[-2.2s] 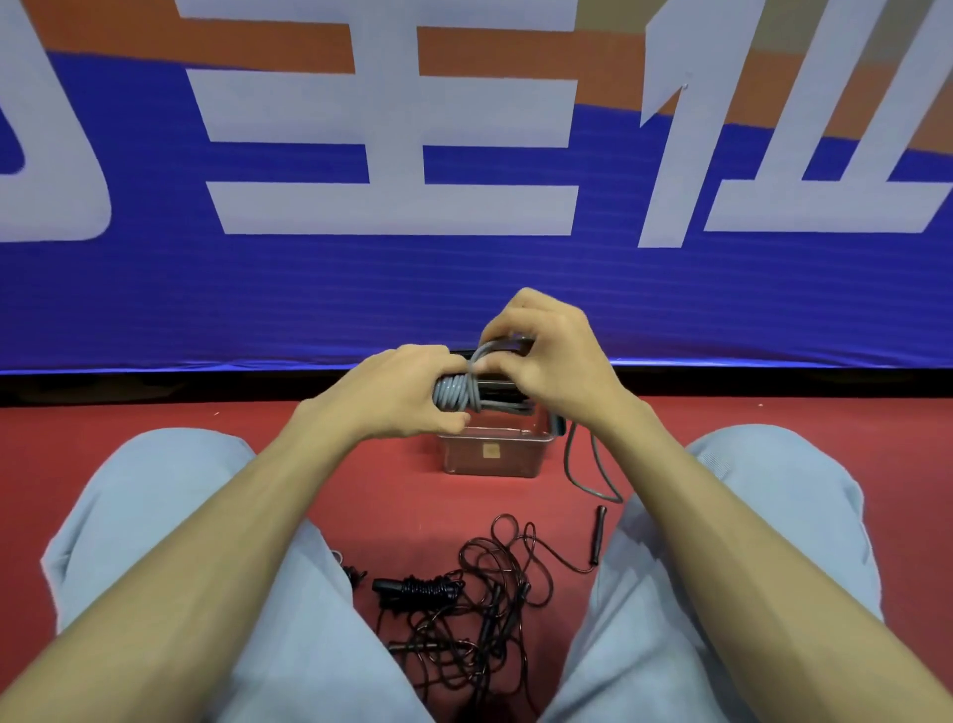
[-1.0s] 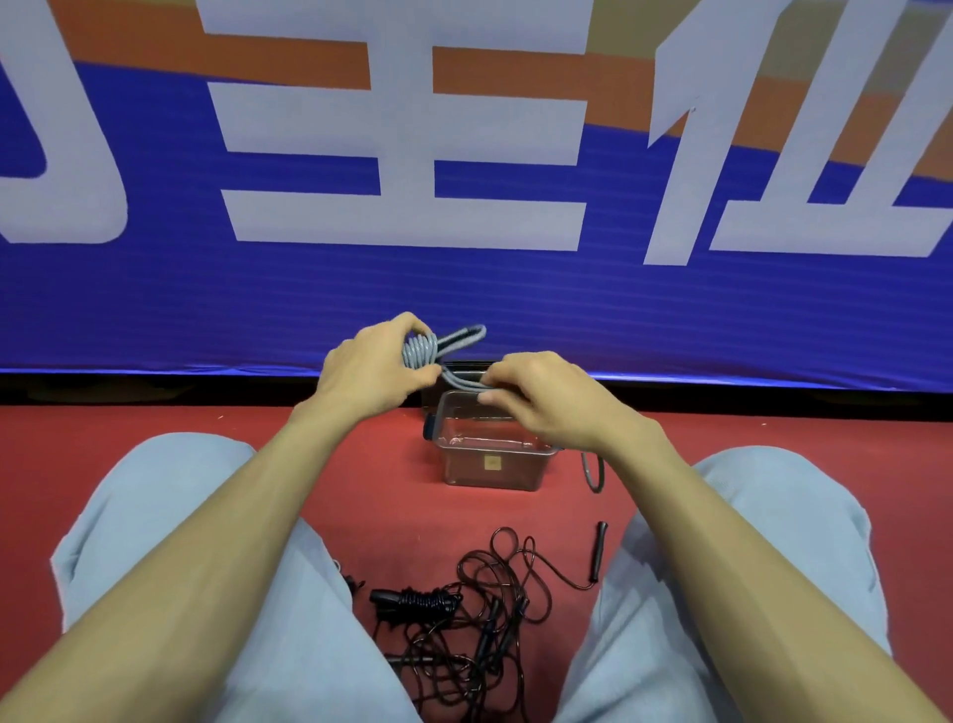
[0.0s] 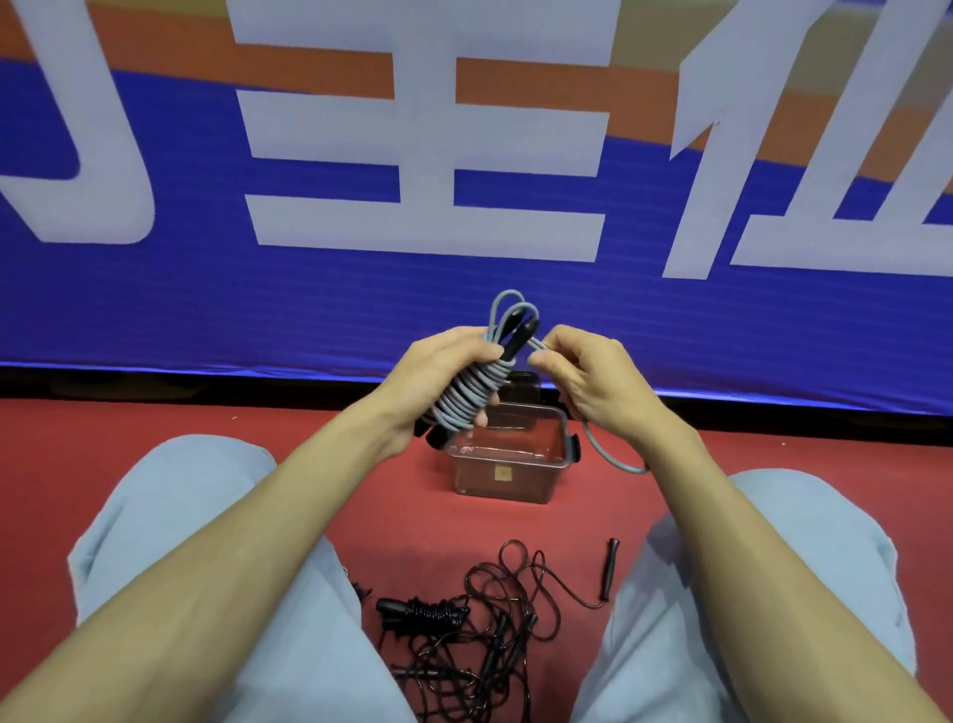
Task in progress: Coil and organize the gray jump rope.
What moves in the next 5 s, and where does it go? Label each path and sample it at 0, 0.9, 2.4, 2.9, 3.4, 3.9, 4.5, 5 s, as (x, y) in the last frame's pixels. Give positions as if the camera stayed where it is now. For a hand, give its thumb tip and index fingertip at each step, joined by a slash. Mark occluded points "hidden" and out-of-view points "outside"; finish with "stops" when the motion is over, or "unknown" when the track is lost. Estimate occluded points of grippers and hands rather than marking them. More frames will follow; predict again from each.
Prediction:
gray jump rope with black handles: (474, 388) (485, 423) (477, 386) (490, 389) (497, 382) (501, 382) (503, 366) (503, 369)
left hand: (499, 349)/(512, 352) (499, 443)/(510, 418) (495, 324)/(516, 363) (505, 332)/(527, 335) (506, 336)/(514, 299) (510, 351)/(522, 312) (522, 388)/(543, 353) (516, 386)/(535, 366)
right hand: (526, 353)/(550, 374) (511, 388)/(508, 397) (561, 302)/(542, 309) (520, 322)/(524, 298) (528, 328)/(532, 318) (532, 332)/(534, 317) (537, 325)/(529, 343) (567, 326)/(548, 348)

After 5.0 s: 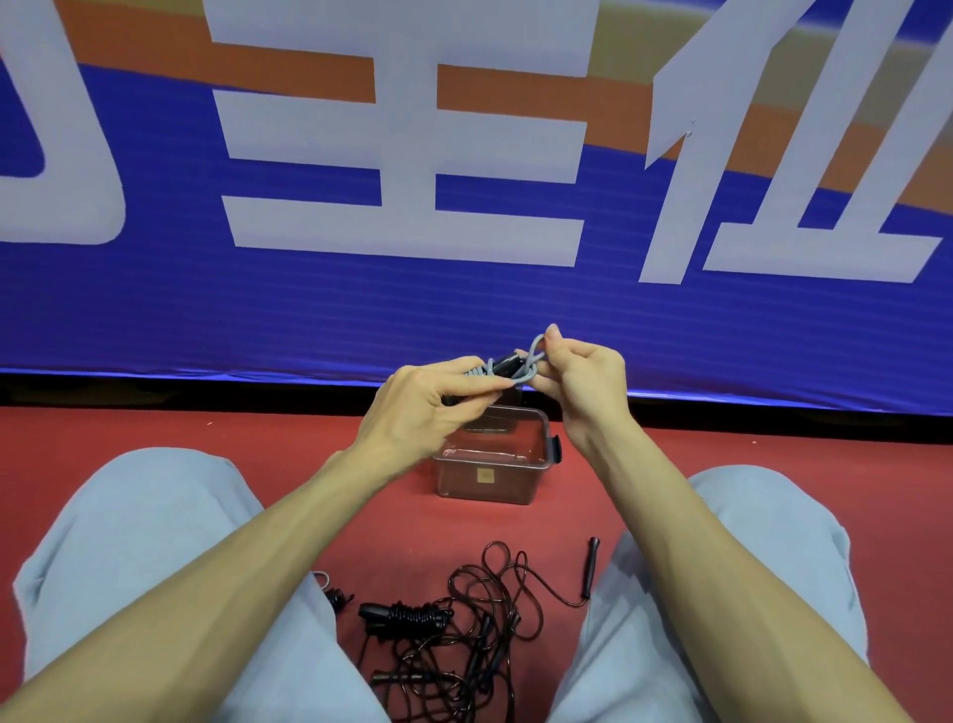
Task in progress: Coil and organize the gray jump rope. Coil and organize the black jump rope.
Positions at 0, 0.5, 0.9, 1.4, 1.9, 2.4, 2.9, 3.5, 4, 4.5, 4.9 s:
gray jump rope with black handles: (485, 373) (423, 457) (389, 520) (340, 621) (356, 606) stops
black jump rope: (494, 605) (494, 605) (494, 605) (494, 605) (507, 614) (514, 601) (500, 569) (476, 483) (486, 444) (471, 432) (454, 435)
left hand: (498, 389)/(516, 369) (433, 443)/(436, 423) (395, 530)/(388, 510) (372, 566)/(365, 555) (513, 568)/(525, 568) (527, 547)/(544, 547) (489, 515)/(505, 511) (457, 422)/(462, 412) (515, 434)/(494, 416) (460, 335)/(442, 359) (435, 363)/(391, 358)
right hand: (547, 330)/(529, 351) (486, 401)/(478, 411) (455, 474)/(447, 469) (499, 541)/(496, 540) (561, 618)/(554, 623) (549, 630)/(560, 614) (523, 548)/(523, 540) (494, 405)/(494, 399) (515, 342)/(512, 324) (490, 419)/(446, 401) (468, 415)/(466, 418)

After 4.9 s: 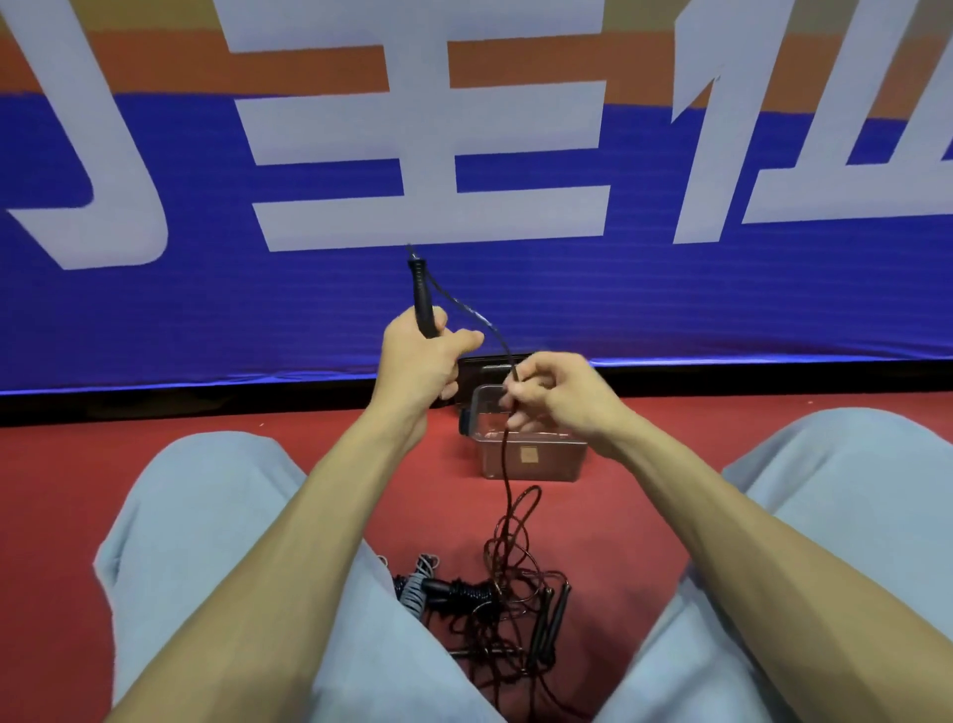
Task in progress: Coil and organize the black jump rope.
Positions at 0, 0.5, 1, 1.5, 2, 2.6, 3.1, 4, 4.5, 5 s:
black jump rope: (503, 402) (559, 377) (524, 377) (472, 366) (526, 402) (454, 360) (480, 363) (458, 376) (444, 379) (509, 413)
left hand: (476, 336)/(434, 333) (536, 380)/(554, 371) (523, 340)/(536, 348) (421, 293)/(436, 284) (529, 419)/(560, 401) (438, 282)/(454, 279) (480, 329)/(490, 316) (462, 295)/(471, 298) (397, 287)/(420, 290) (499, 362)/(519, 359)
right hand: (512, 386)/(511, 390) (612, 273)/(610, 265) (568, 303)/(551, 291) (525, 407)/(523, 419) (597, 300)/(582, 277) (494, 410)/(486, 419) (553, 309)/(546, 308) (525, 407)/(486, 395) (505, 409)/(506, 426) (585, 291)/(566, 301)

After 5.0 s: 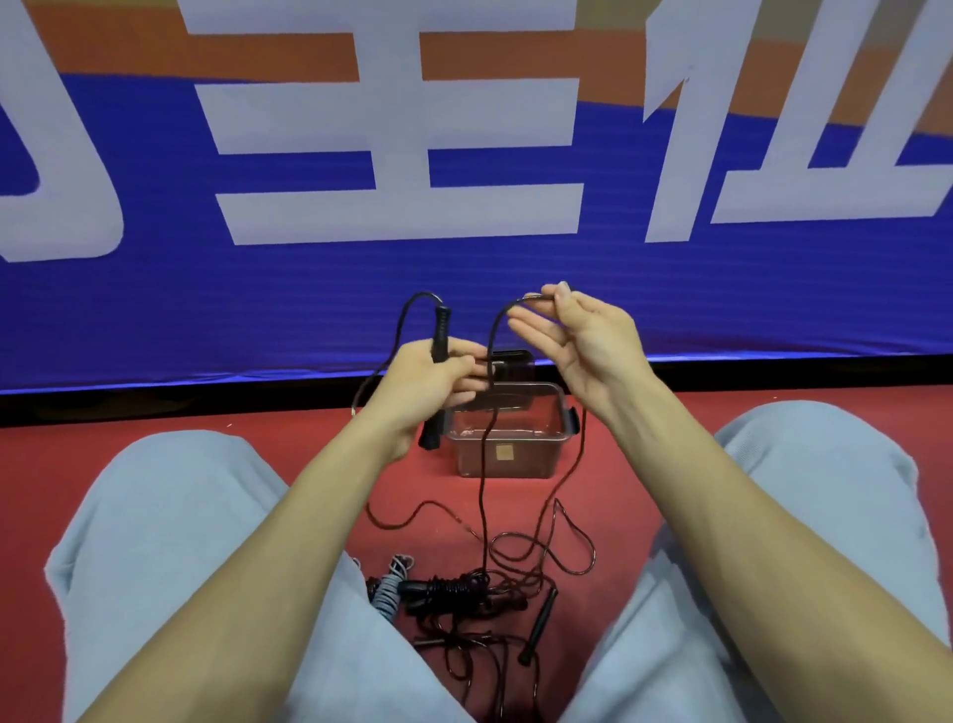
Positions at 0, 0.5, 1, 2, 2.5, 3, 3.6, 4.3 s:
black jump rope: (476, 410) (494, 424) (436, 402) (505, 429) (448, 404) (448, 403) (486, 402) (489, 406)
left hand: (469, 358)/(489, 356) (496, 385)/(502, 400) (405, 291)/(416, 302) (504, 392)/(520, 399) (430, 306)/(443, 309) (419, 295)/(435, 298) (464, 337)/(483, 344) (488, 343)/(504, 357)
right hand: (555, 286)/(536, 297) (563, 289)/(541, 291) (477, 447)/(459, 446) (567, 281)/(559, 277) (507, 379)/(473, 363) (474, 387)/(481, 397) (517, 314)/(530, 328) (537, 281)/(533, 295)

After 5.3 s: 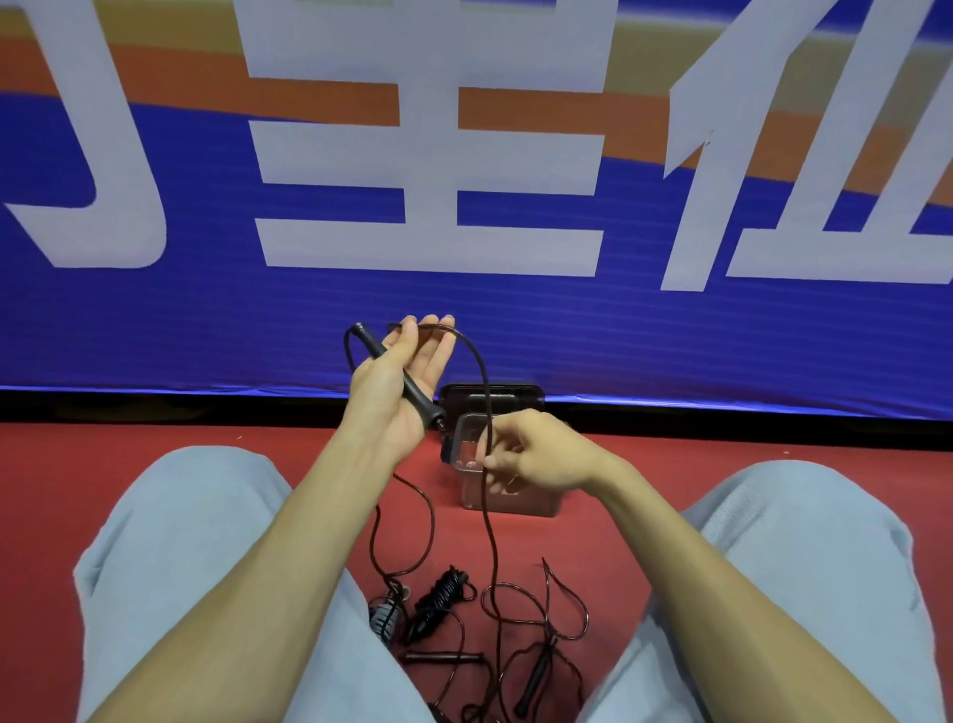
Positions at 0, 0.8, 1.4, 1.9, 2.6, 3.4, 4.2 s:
black jump rope: (444, 425) (507, 439) (472, 423) (452, 409) (528, 436) (447, 415) (512, 435)
left hand: (418, 322)/(425, 321) (518, 388)/(534, 410) (472, 332)/(485, 336) (414, 301)/(433, 301) (556, 431)/(567, 434) (424, 328)/(436, 329) (537, 402)/(534, 419)
right hand: (490, 458)/(486, 465) (593, 320)/(592, 314) (516, 393)/(498, 377) (517, 379)/(510, 383) (594, 326)/(595, 320) (500, 418)/(499, 417) (567, 335)/(566, 339)

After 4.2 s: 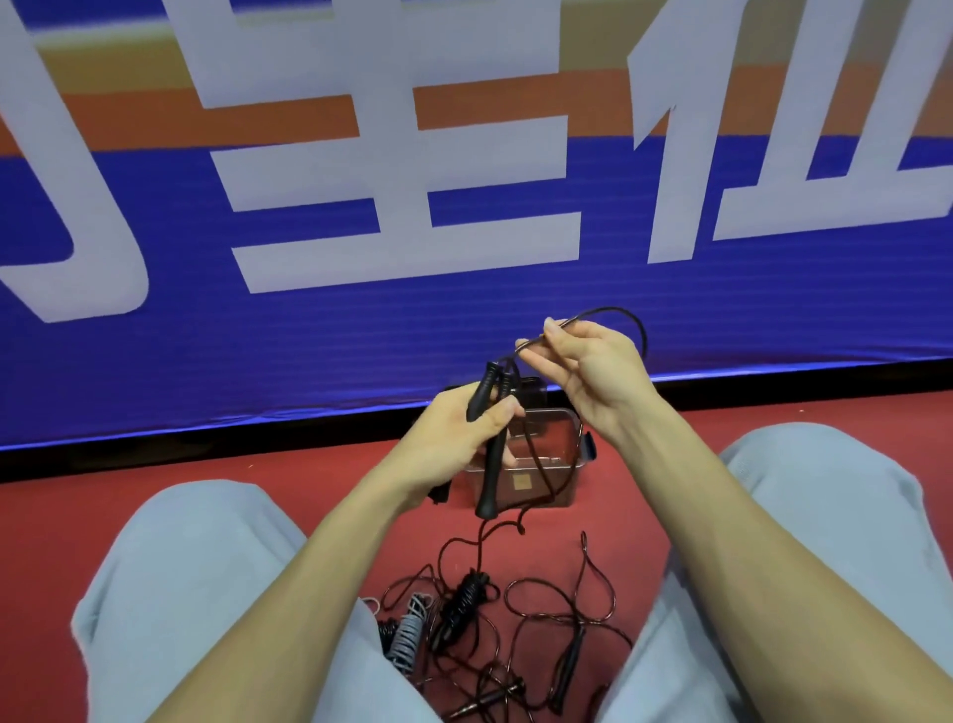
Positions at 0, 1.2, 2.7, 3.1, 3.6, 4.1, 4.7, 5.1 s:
black jump rope: (499, 432) (498, 397) (424, 401) (446, 412) (525, 453) (470, 372) (480, 403) (510, 446)
left hand: (518, 395)/(519, 413) (487, 387)/(472, 389) (397, 342)/(407, 374) (427, 351)/(408, 375) (529, 430)/(487, 465) (421, 346)/(452, 346) (452, 362)/(426, 424) (520, 480)/(473, 467)
right hand: (542, 323)/(542, 327) (489, 341)/(525, 384) (459, 451)/(480, 469) (498, 442)/(497, 431) (519, 396)/(543, 370) (510, 372)/(508, 400) (512, 398)/(490, 408) (499, 391)/(504, 370)

